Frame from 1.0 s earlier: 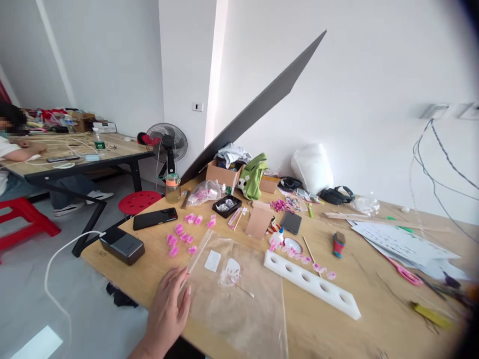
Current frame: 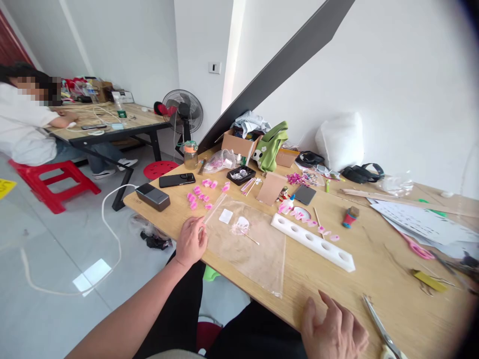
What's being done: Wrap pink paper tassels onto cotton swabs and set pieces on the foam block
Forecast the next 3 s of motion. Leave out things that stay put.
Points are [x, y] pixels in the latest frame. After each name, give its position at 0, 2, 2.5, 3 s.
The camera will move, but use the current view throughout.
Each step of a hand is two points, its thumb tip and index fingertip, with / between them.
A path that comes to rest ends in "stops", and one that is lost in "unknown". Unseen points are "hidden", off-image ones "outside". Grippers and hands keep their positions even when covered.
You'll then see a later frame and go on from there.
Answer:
left hand: [203, 231]/[207, 216] [203, 230]/[207, 220] [201, 226]/[205, 216] [232, 151]/[233, 145]

